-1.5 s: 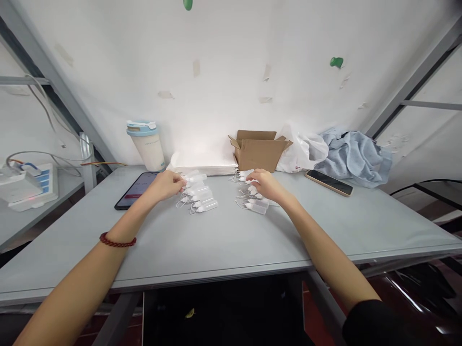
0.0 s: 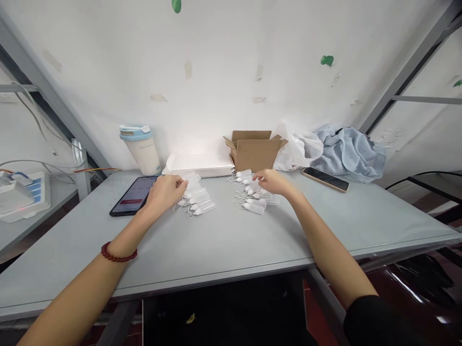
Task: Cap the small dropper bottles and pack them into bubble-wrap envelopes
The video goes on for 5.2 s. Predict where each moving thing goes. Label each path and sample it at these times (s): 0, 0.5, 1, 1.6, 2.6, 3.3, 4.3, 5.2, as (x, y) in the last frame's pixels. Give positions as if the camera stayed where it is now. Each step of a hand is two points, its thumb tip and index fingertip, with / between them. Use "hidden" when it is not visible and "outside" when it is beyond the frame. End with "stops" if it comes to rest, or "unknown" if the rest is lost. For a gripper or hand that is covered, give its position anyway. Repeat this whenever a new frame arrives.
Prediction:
small clear dropper bottle: (253, 188) (254, 190) (249, 190) (228, 192) (225, 197) (221, 201) (225, 202) (199, 186)
left hand: (187, 183)/(182, 194) (193, 186)/(187, 196) (195, 187)/(186, 197) (214, 196)/(214, 193) (214, 197)/(215, 200) (214, 203)/(213, 208) (214, 202)/(216, 208) (187, 188)/(187, 195)
right hand: (263, 183)/(253, 183) (257, 190)/(252, 186) (250, 192)/(244, 190) (231, 195)/(225, 193) (227, 199)/(219, 197) (228, 202)/(218, 205) (226, 202)/(220, 204) (254, 181)/(247, 180)

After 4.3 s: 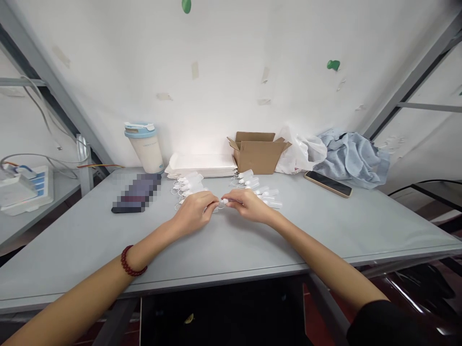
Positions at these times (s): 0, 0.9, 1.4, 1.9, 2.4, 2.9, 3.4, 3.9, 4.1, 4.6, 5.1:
small clear dropper bottle: (227, 202) (202, 186) stops
small clear dropper bottle: (252, 182) (252, 182) (251, 186) (249, 179) (232, 186) (230, 189) (230, 189) (229, 190) (229, 190) (228, 193) (226, 196)
left hand: (216, 202)/(218, 208) (190, 187)/(189, 194) (188, 183)/(186, 191) (198, 184)/(196, 192) (214, 190)/(214, 196) (214, 194)/(215, 203) (215, 194)/(215, 203) (215, 194)/(215, 203) (214, 194)/(215, 203) (215, 196)/(213, 205) (214, 200)/(207, 211)
right hand: (228, 202)/(222, 204) (257, 182)/(249, 181) (257, 187)/(249, 185) (250, 182)/(245, 178) (236, 188)/(227, 185) (235, 191)/(225, 188) (234, 191)/(224, 188) (234, 192)/(224, 189) (234, 192)/(225, 189) (234, 193)/(224, 192) (235, 196)/(224, 198)

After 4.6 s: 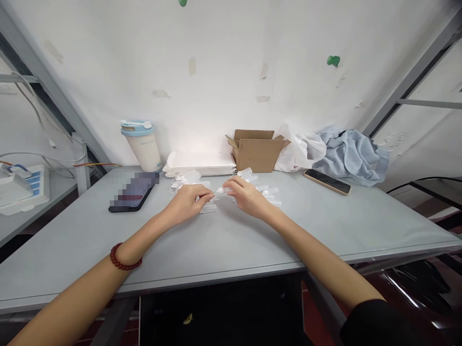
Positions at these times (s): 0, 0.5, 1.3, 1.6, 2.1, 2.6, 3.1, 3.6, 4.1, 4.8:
small clear dropper bottle: (226, 191) (224, 194) (223, 198) (228, 189) (227, 191) (204, 174) (200, 192) (200, 192) (200, 192) hidden
small clear dropper bottle: (255, 207) (255, 207) (255, 207) (255, 207) (255, 207) (255, 207) (255, 207) (255, 207) (243, 202) (234, 203)
left hand: (213, 195)/(211, 204) (212, 199)/(205, 210) (214, 202)/(205, 213) (215, 194)/(218, 196) (214, 194)/(216, 198) (192, 178)/(192, 182) (193, 195)/(190, 202) (196, 197)/(180, 206) (201, 184)/(188, 197) (216, 195)/(213, 201)
right hand: (233, 191)/(222, 191) (234, 195)/(222, 196) (231, 197)/(222, 200) (231, 189)/(225, 188) (230, 192)/(223, 192) (243, 181)/(238, 173) (254, 188)/(255, 189) (249, 208)/(258, 203) (241, 209)/(246, 208) (231, 209)/(233, 207)

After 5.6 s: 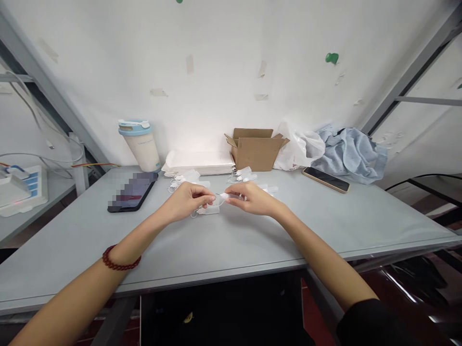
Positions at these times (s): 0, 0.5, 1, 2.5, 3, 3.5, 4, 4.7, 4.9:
small clear dropper bottle: (230, 197) (230, 197) (230, 197) (229, 199) (225, 200) (224, 201) (224, 202) (209, 196) (208, 197)
left hand: (217, 199)/(213, 205) (216, 195)/(215, 201) (217, 196)/(216, 202) (217, 199)/(214, 206) (217, 201)/(215, 207) (217, 201)/(215, 207) (217, 204)/(213, 212) (197, 194)/(191, 203) (196, 199)/(187, 208)
right hand: (228, 200)/(226, 200) (228, 200)/(225, 200) (228, 200)/(225, 201) (226, 202)/(223, 202) (224, 203)/(222, 202) (224, 204)/(225, 206) (222, 205)/(221, 204) (241, 184)/(238, 183) (247, 184)/(243, 185)

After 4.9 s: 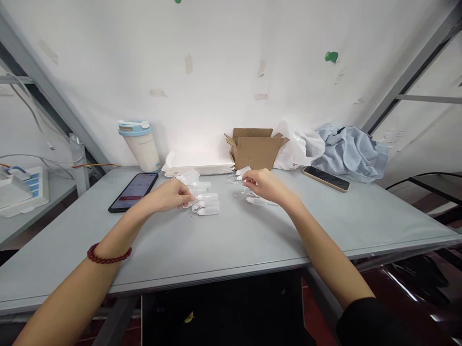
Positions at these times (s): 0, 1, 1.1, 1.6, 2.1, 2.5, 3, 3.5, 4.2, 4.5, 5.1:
small clear dropper bottle: (254, 188) (242, 195) (238, 194) (233, 194) (230, 194) (230, 193) (229, 193) (229, 195) (226, 198) (226, 199) (228, 195)
left hand: (196, 199)/(187, 208) (207, 190)/(205, 197) (211, 193)/(212, 195) (215, 199)/(214, 203) (215, 192)/(211, 201) (215, 191)/(210, 202) (215, 191)/(211, 202) (218, 192)/(212, 201) stops
right hand: (247, 184)/(243, 184) (239, 200)/(242, 200) (234, 199)/(236, 198) (231, 198)/(231, 196) (225, 199)/(224, 194) (224, 198)/(225, 195) (224, 198)/(223, 194) (223, 199)/(224, 197) (222, 202)/(225, 203) (222, 202)/(224, 202) (223, 199)/(224, 197)

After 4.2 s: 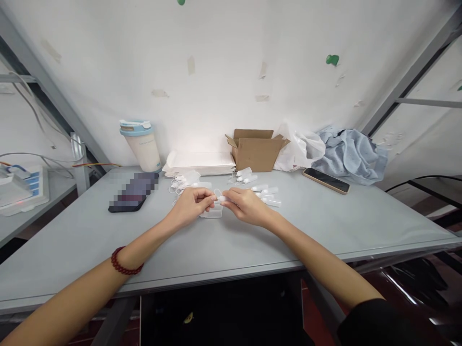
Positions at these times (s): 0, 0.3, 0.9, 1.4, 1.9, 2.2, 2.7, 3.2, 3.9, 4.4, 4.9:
small clear dropper bottle: (227, 199) (227, 199) (228, 195) (225, 200) (220, 198) (193, 201) (190, 204) (189, 204) hidden hidden hidden
small clear dropper bottle: (261, 188) (261, 188) (261, 188) (261, 188) (261, 188) (261, 188) (261, 188) (255, 185) (231, 190) stops
left hand: (220, 197)/(215, 205) (221, 197)/(215, 205) (218, 196)/(213, 203) (217, 201)/(213, 208) (208, 199)/(203, 208) (196, 192)/(189, 200) (196, 193)/(183, 203) (203, 189)/(194, 201) (215, 194)/(212, 206) (217, 197)/(210, 208) (214, 192)/(213, 200)
right hand: (223, 202)/(225, 204) (222, 202)/(224, 203) (223, 200)/(224, 198) (221, 205)/(221, 204) (221, 205)/(223, 198) (250, 180)/(246, 181) (263, 184)/(257, 183) (258, 187)/(251, 184) (235, 191)/(227, 187) stops

